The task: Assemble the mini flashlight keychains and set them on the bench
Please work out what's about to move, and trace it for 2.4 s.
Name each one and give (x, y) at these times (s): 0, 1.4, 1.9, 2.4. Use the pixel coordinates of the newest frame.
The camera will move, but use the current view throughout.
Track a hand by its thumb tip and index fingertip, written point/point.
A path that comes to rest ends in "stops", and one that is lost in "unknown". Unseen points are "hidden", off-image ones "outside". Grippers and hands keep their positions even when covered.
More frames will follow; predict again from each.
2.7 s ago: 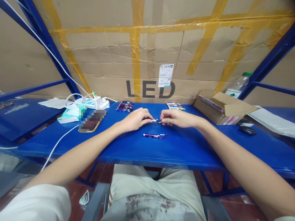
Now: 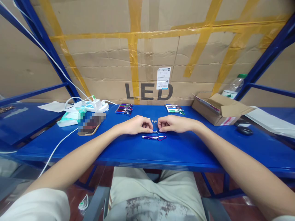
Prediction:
left hand: (154, 132)/(152, 131) (146, 120)/(147, 119) (146, 119)/(145, 119) (148, 117)/(146, 116)
right hand: (159, 131)/(163, 131) (156, 123)/(151, 122) (156, 123)/(152, 124) (157, 125)/(154, 126)

